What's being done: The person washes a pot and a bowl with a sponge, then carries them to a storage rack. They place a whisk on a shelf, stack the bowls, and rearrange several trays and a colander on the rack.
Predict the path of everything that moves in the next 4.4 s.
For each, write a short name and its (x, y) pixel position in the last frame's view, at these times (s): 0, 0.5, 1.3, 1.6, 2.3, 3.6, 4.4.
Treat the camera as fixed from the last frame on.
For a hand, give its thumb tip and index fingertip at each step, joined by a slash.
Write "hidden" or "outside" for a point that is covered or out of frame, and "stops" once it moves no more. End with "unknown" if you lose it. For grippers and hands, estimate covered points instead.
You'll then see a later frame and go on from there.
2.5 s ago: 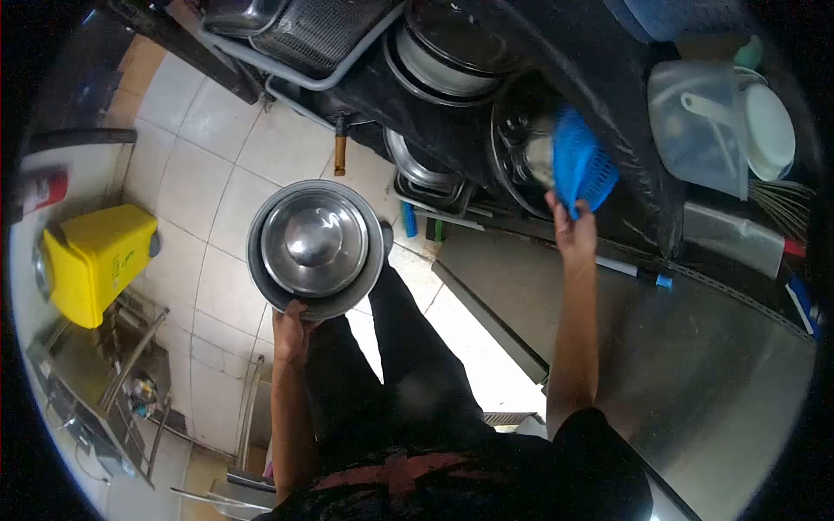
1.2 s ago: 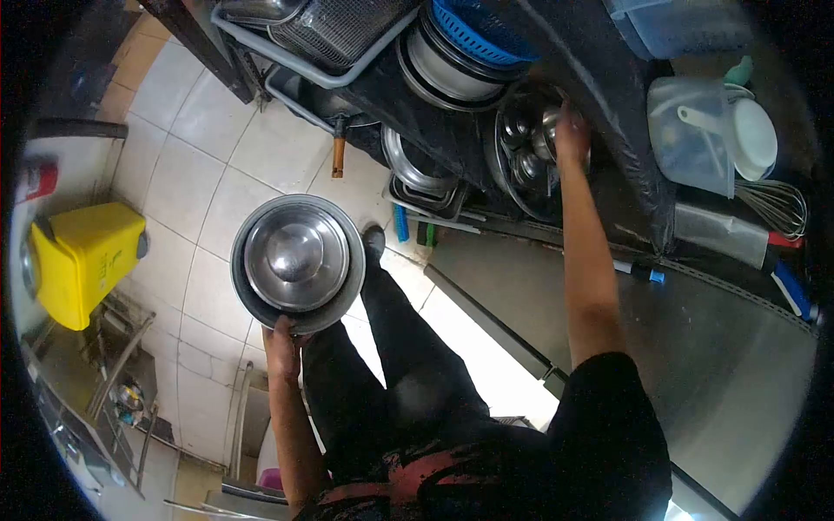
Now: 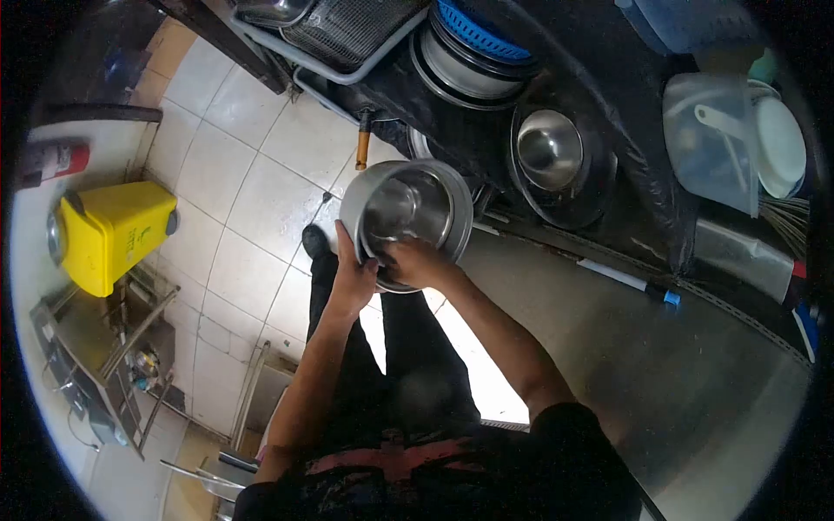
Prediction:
large grey aluminium pot: (405, 224) (395, 231) (421, 207) (415, 208) (389, 235) (387, 215) (314, 272)
medium steel mixing bowl: (407, 215) (456, 214) (548, 154) (527, 172) (367, 236) (387, 212) (314, 270)
smaller steel bowl: (549, 150) (549, 150) (555, 137) (563, 162) (377, 223) (384, 210) (318, 266)
left hand: (368, 257)/(334, 223) (378, 254)/(354, 239) (397, 233)/(375, 220) (390, 239)/(360, 224) (360, 271)/(335, 249) (362, 257)/(363, 244) (308, 316)/(309, 303)
right hand: (388, 263)/(377, 240) (473, 273)/(470, 258) (537, 180)/(538, 167) (522, 194)/(532, 193) (376, 271)/(390, 263) (375, 263)/(377, 256) (552, 152)/(554, 168)

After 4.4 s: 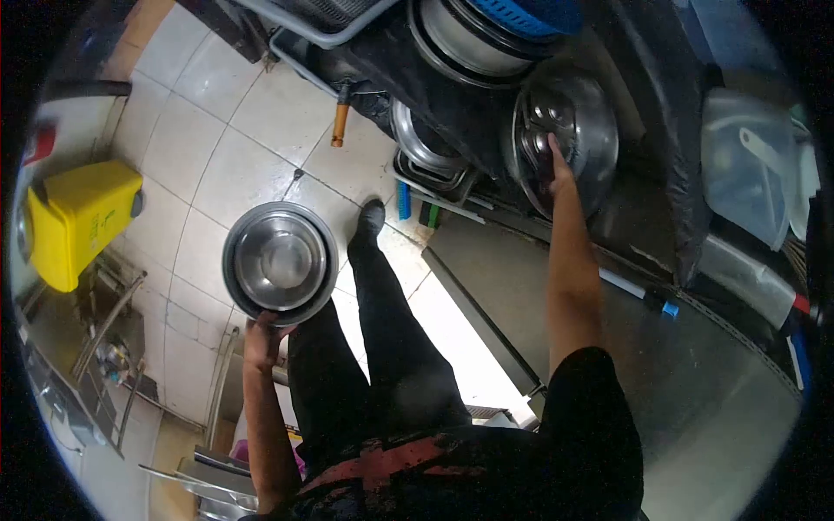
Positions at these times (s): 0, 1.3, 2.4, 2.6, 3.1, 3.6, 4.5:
large grey aluminium pot: (280, 263) (301, 252) (279, 267) (278, 265) (271, 261) (255, 262) (270, 257)
medium steel mixing bowl: (280, 260) (302, 249) (279, 264) (278, 262) (273, 259) (257, 259) (272, 252)
smaller steel bowl: (284, 258) (311, 245) (289, 264) (289, 263) (281, 259) (269, 252) (283, 242)
stack of square steel pans: (541, 141) (552, 132) (576, 160) (587, 173) (569, 196) (408, 210) (425, 182)
left hand: (274, 313)/(275, 298) (294, 306)/(296, 293) (269, 320)/(272, 305) (268, 317)/(270, 302) (259, 313)/(257, 295) (249, 309)/(251, 294) (258, 298)/(258, 287)
right hand: (550, 138)/(548, 155) (576, 126)/(566, 124) (603, 170)/(595, 166) (610, 187)/(604, 179) (597, 220)/(592, 214) (426, 216)/(420, 210) (430, 192)/(430, 199)

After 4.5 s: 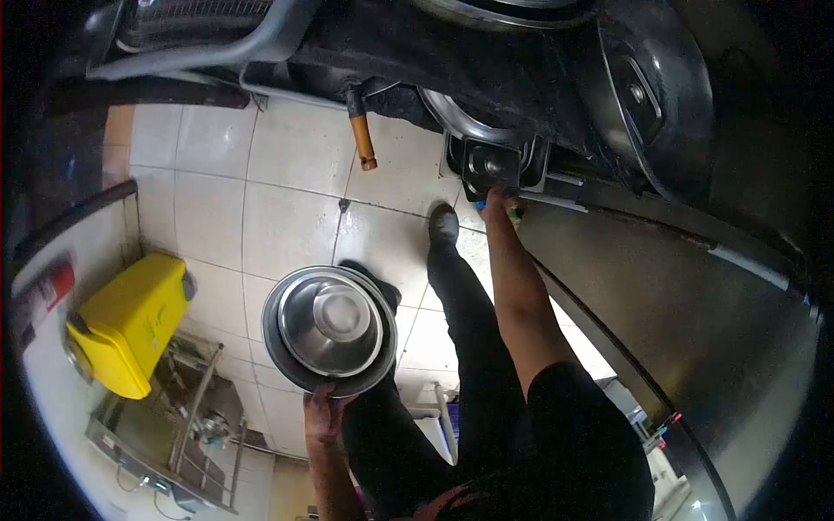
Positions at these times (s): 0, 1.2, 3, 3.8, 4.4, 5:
large grey aluminium pot: (330, 332) (334, 347) (320, 355) (340, 370) (352, 366) (298, 384)
medium steel mixing bowl: (331, 326) (333, 341) (318, 349) (338, 367) (348, 361) (296, 379)
smaller steel bowl: (338, 318) (336, 334) (319, 342) (340, 360) (348, 355) (298, 373)
stack of square steel pans: (491, 169) (492, 138) stops
stack of round metal plates: (472, 119) (483, 89) (314, 77) stops
square steel lid: (637, 96) hidden hidden (627, 63) (502, 155) hidden
stack of large metal basins: (508, 10) (508, 10) (508, 10) (508, 10) (508, 10) outside
left hand: (329, 387)/(327, 369) (338, 389)/(337, 378) (328, 398)/(328, 384) (344, 428)/(335, 405) (356, 423)/(350, 403) (309, 439)/(297, 413)
right hand: (501, 180)/(503, 188) (518, 125)/(526, 133) (389, 116)/(385, 125) (632, 100)/(650, 92) (509, 183)/(517, 173) (514, 1)/(495, 3)

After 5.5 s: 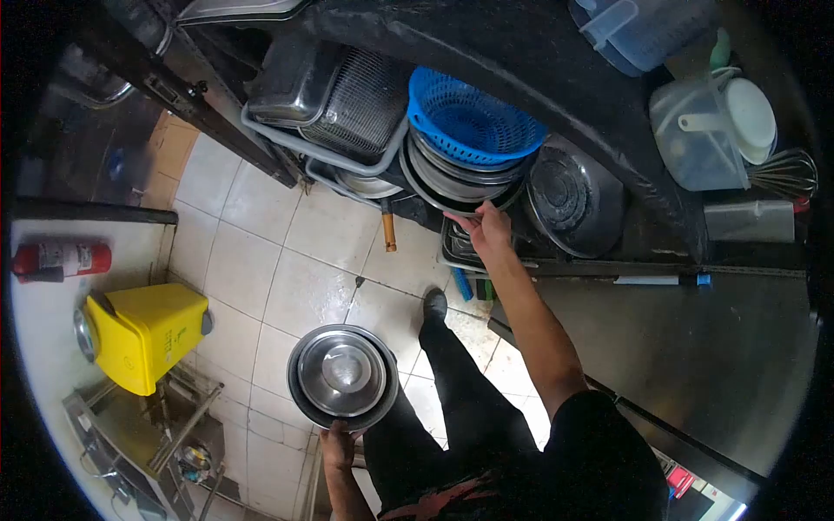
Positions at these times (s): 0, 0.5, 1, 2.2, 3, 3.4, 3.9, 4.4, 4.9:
large grey aluminium pot: (343, 378) (352, 383) (358, 385) (375, 371) (451, 350) (435, 366) (421, 346) (477, 300) (457, 300)
medium steel mixing bowl: (341, 374) (352, 379) (357, 381) (372, 368) (455, 348) (436, 362) (409, 350) (459, 303) (455, 300)
smaller steel bowl: (344, 370) (355, 376) (361, 377) (374, 364) (452, 345) (434, 359) (449, 344) (521, 290) (607, 185)
blue plastic colander: (474, 120) (483, 148) (593, 173) (606, 193) stops
stack of large metal basins: (459, 169) (470, 215) (556, 189) (569, 202) stops
left hand: (340, 420)/(333, 405) (352, 428)/(342, 411) (356, 430)/(346, 413) (369, 418)/(365, 408) (419, 381)/(386, 347) (397, 389)/(368, 348) (396, 370)/(373, 343) (465, 323)/(436, 299) (429, 339)/(407, 311)
right hand: (479, 203)/(475, 197) (510, 236)/(503, 241) (581, 237)/(569, 224) (585, 256)/(588, 243) (445, 394)/(439, 380) (404, 408)/(403, 390) (480, 367)/(480, 359) (514, 350)/(517, 343) (612, 197)/(615, 188)

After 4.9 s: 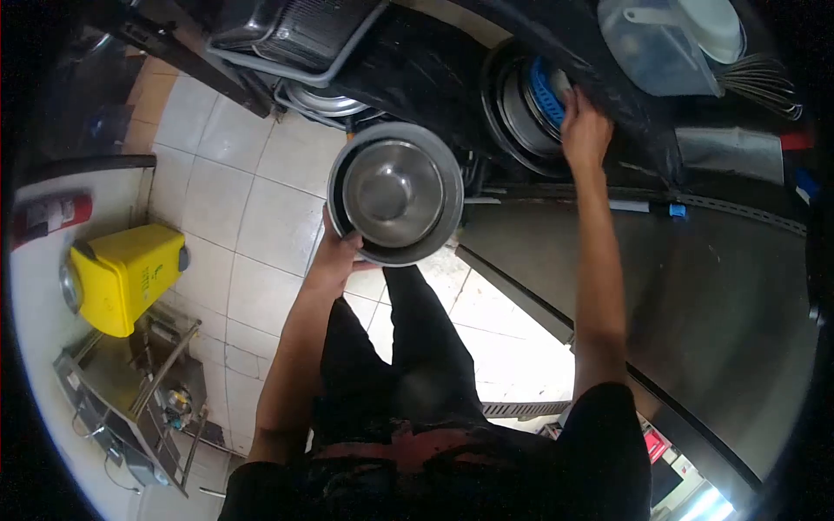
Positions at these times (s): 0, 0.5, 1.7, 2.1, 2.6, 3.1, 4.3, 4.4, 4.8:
large grey aluminium pot: (395, 194) (347, 250) (554, 441) (593, 445) (644, 419) (651, 419) (672, 394) (673, 389) (677, 367)
medium steel mixing bowl: (392, 194) (344, 246) (555, 440) (594, 444) (644, 418) (652, 419) (672, 393) (673, 388) (677, 366)
left hand: (363, 232)/(346, 207) (307, 287)/(306, 263) (606, 362)/(585, 372) (638, 382)/(638, 371) (631, 351)/(625, 349) (671, 370)/(667, 367) (676, 372)/(675, 369) (677, 366)/(676, 363) (679, 329)/(676, 327)
right hand: (566, 99)/(571, 93) (491, 226)/(499, 208) (542, 452)/(540, 448) (586, 454)/(584, 452) (638, 428)/(636, 426) (647, 426)/(646, 425) (669, 402)/(669, 400) (671, 397)/(670, 395) (676, 375)/(675, 373)

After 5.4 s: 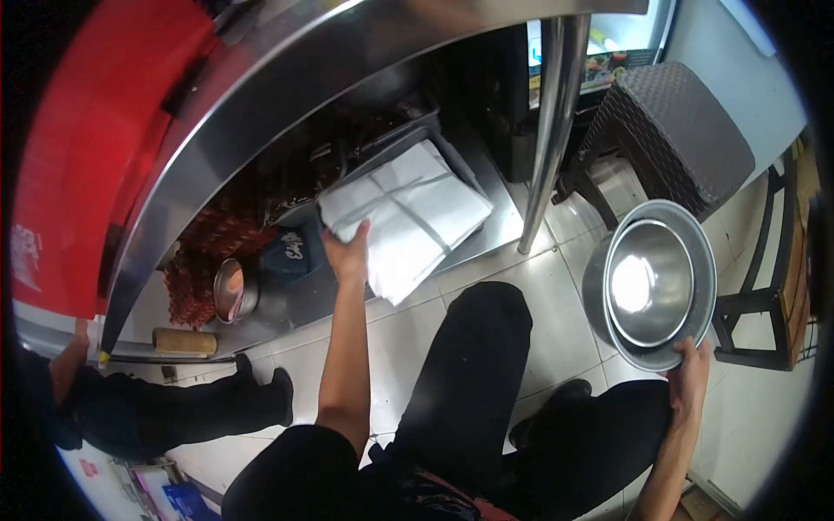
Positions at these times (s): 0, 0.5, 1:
large grey aluminium pot: (652, 285) (637, 324) (517, 346)
medium steel mixing bowl: (649, 283) (633, 319) (510, 340)
tied bundle of white bags: (407, 218) (419, 201) (449, 178)
grey rectangular tray: (397, 189) (409, 205) (437, 184)
left hand: (365, 219)/(337, 220) (362, 230)/(331, 233) (370, 204)/(362, 201)
right hand: (687, 337)/(685, 334) (677, 377)/(680, 358) (583, 391)/(587, 360)

